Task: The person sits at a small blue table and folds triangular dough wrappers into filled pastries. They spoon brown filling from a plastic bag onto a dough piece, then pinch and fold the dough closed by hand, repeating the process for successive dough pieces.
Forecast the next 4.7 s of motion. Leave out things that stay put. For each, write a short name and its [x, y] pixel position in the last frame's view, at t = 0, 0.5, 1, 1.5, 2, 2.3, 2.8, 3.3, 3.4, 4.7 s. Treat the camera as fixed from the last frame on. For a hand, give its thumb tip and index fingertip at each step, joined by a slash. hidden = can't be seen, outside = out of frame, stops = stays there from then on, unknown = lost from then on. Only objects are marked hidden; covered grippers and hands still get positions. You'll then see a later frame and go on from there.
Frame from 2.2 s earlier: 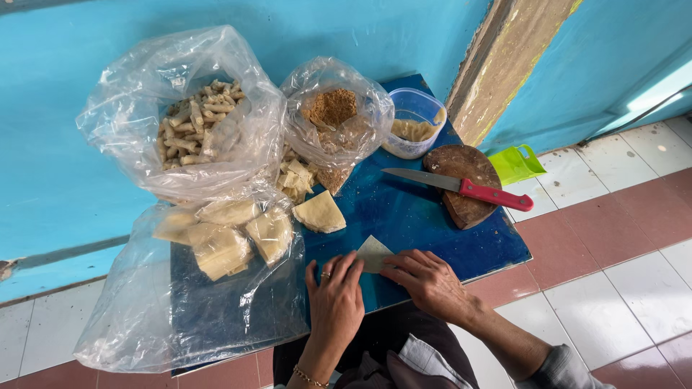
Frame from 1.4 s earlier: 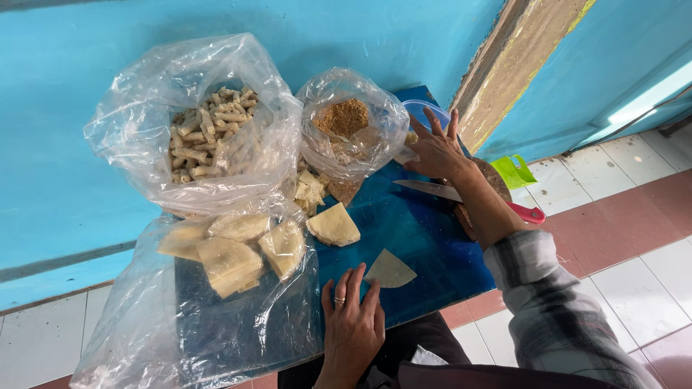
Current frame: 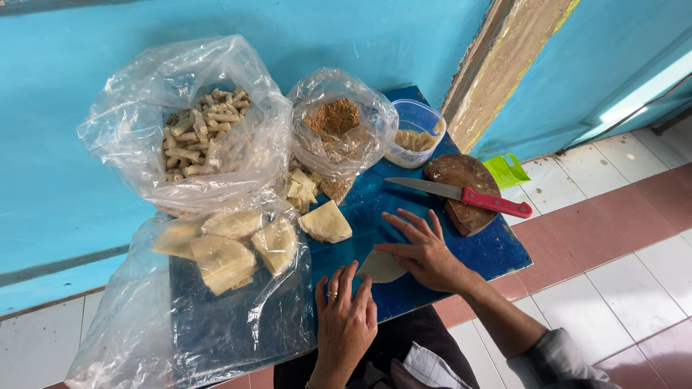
small plastic spoon: hidden hidden hidden hidden [334, 127] [342, 130] [384, 200] [391, 259] [391, 259] [396, 238]
left hand: [368, 297]/[365, 278] [369, 297]/[366, 277] [370, 296]/[367, 277] [370, 297]/[367, 277] [370, 298]/[367, 280] [367, 296]/[366, 277] [356, 283]/[361, 271] [367, 272]/[371, 262] [368, 273]/[372, 262] [354, 277]/[354, 267]
right hand: [400, 261]/[377, 252] [405, 256]/[376, 248] [413, 270]/[384, 257] [330, 130]/[337, 133] [347, 122]/[340, 120] [360, 129]/[352, 126] [420, 196]/[410, 194] [420, 256]/[411, 251] [420, 257]/[410, 252] [431, 226]/[421, 227]

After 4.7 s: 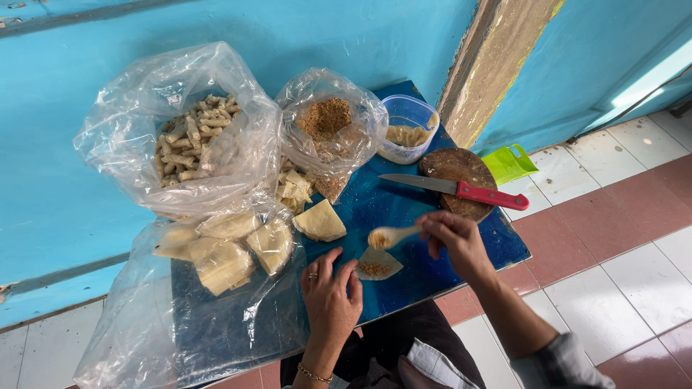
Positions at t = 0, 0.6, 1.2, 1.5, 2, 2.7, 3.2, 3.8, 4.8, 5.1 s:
triangular dough wrapper: [377, 264] [377, 264] [376, 263] [376, 263] [376, 263] [374, 256] [370, 258] [372, 252] stops
small plastic spoon: [394, 234] [328, 133] stops
left hand: [353, 274]/[353, 264] [354, 260]/[346, 266] [355, 270]/[349, 270] [360, 271]/[357, 270] [365, 274]/[359, 259] [370, 275]/[371, 259] [369, 264]/[365, 256] [371, 272]/[367, 253] [369, 259]/[365, 258] [369, 262]/[364, 253]
right hand: [428, 221]/[419, 222] [353, 153]/[346, 140] [398, 268]/[402, 262] [395, 268]/[400, 263] [392, 269]/[397, 258] [381, 283]/[373, 269] [375, 264]/[377, 260] [376, 265]/[376, 258] stops

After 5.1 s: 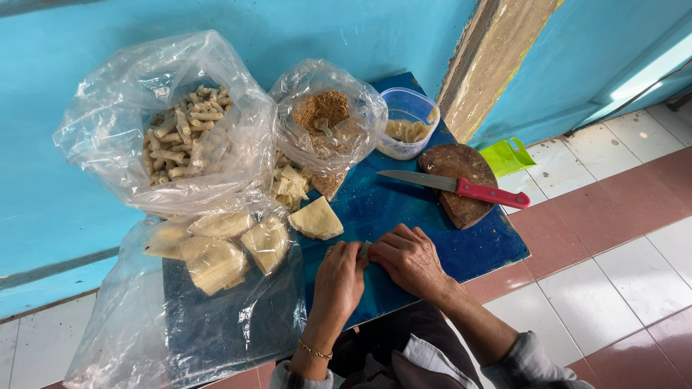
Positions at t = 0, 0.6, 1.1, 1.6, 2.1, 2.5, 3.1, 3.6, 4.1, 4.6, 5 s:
triangular dough wrapper: [365, 250] [365, 249] [361, 222] hidden hidden hidden hidden hidden hidden hidden hidden
triangular dough wrapper: hidden hidden [318, 217] [318, 217] [314, 217] [318, 216] [362, 194] [372, 256] stops
left hand: [366, 259]/[361, 250] [365, 256]/[363, 249] [337, 244]/[342, 230] [331, 241]/[339, 234] [305, 247]/[305, 235] [308, 242]/[309, 232] [335, 249]/[336, 229] [358, 282]/[362, 265] [363, 287]/[366, 270] stops
right hand: [372, 259]/[371, 252] [378, 255]/[370, 243] [352, 256]/[359, 202] [327, 162]/[321, 151] [326, 233]/[318, 219] [326, 214]/[327, 209] [374, 208]/[371, 204] [408, 183]/[408, 159] [394, 164]/[394, 132] [391, 161]/[402, 143] [403, 189]/[398, 168]

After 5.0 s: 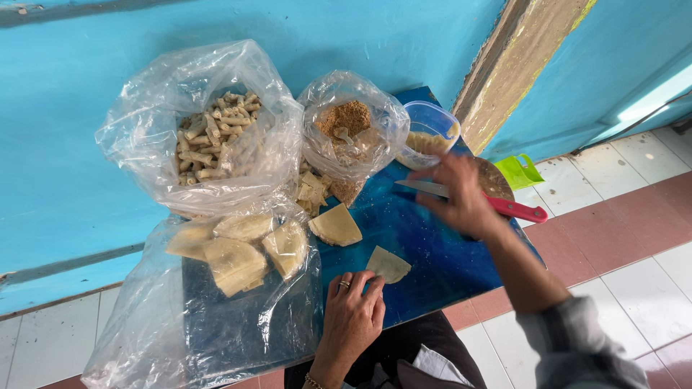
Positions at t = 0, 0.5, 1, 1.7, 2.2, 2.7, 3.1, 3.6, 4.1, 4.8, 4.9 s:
small plastic spoon: [344, 135] [344, 135] [344, 135] [344, 135] [344, 135] [344, 135] [344, 135] [340, 133] [337, 131] [363, 138] [368, 150]
left hand: [379, 294]/[381, 280] [379, 295]/[381, 281] [379, 295]/[382, 282] [379, 294]/[381, 279] [379, 294]/[381, 280] [381, 293]/[383, 279] [381, 295]/[383, 282] [380, 296]/[382, 284] [370, 286]/[369, 273] [373, 275]/[362, 278] [373, 275]/[364, 279]
right hand: [419, 199]/[415, 178] [418, 207]/[414, 188] [411, 174]/[412, 149] [409, 264]/[380, 253] [410, 255]/[382, 249] [413, 255]/[390, 250] [420, 266]/[400, 262] [351, 131]/[352, 128] [347, 126]/[357, 137] [387, 142]/[380, 145] [399, 157]/[390, 163]

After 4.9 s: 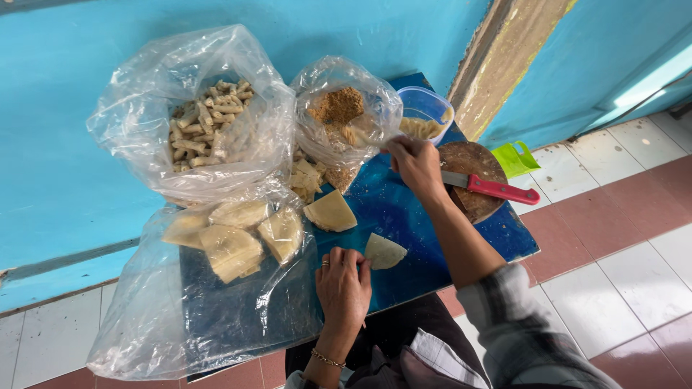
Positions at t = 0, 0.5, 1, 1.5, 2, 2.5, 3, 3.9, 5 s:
small plastic spoon: [362, 137] [392, 250] [390, 249] [390, 249] [390, 248] [394, 238] [344, 111] [333, 122] [333, 122]
left hand: [370, 261]/[360, 265] [362, 266]/[354, 254] [367, 266]/[360, 256] [369, 266]/[364, 259] [361, 266]/[355, 265] [367, 265]/[362, 256] [374, 266]/[370, 257] [375, 269]/[374, 260] [371, 252]/[366, 248]
right hand: [393, 144]/[385, 150] [424, 249]/[418, 242] [422, 250]/[415, 243] [423, 251]/[416, 244] [425, 250]/[417, 243] [428, 237]/[420, 231] [348, 131]/[356, 112] [394, 257]/[398, 245] [381, 260]/[377, 252]

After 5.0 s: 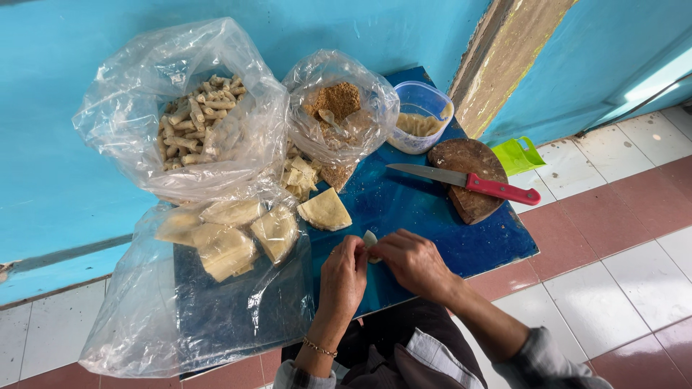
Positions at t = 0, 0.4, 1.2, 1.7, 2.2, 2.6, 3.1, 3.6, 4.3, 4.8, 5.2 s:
triangular dough wrapper: [371, 246] [368, 243] [370, 241] [370, 240] [371, 250] [371, 252] [369, 248] [361, 226] hidden hidden hidden
left hand: [368, 250]/[362, 247] [369, 254]/[364, 247] [365, 250]/[366, 248] [368, 250]/[366, 244] [366, 257]/[366, 255] [373, 262]/[371, 253] [365, 253]/[364, 245] [334, 241]/[338, 230] [331, 245]/[328, 232] [324, 243]/[323, 227] [330, 245]/[324, 222]
right hand: [377, 258]/[373, 250] [369, 252]/[369, 244] [372, 246]/[375, 238] [373, 244]/[373, 239] [379, 254]/[380, 250] [379, 256]/[380, 247] [384, 256]/[373, 240] [368, 238]/[363, 219] [328, 218]/[318, 201] [333, 214]/[334, 211] [331, 211]/[333, 206]

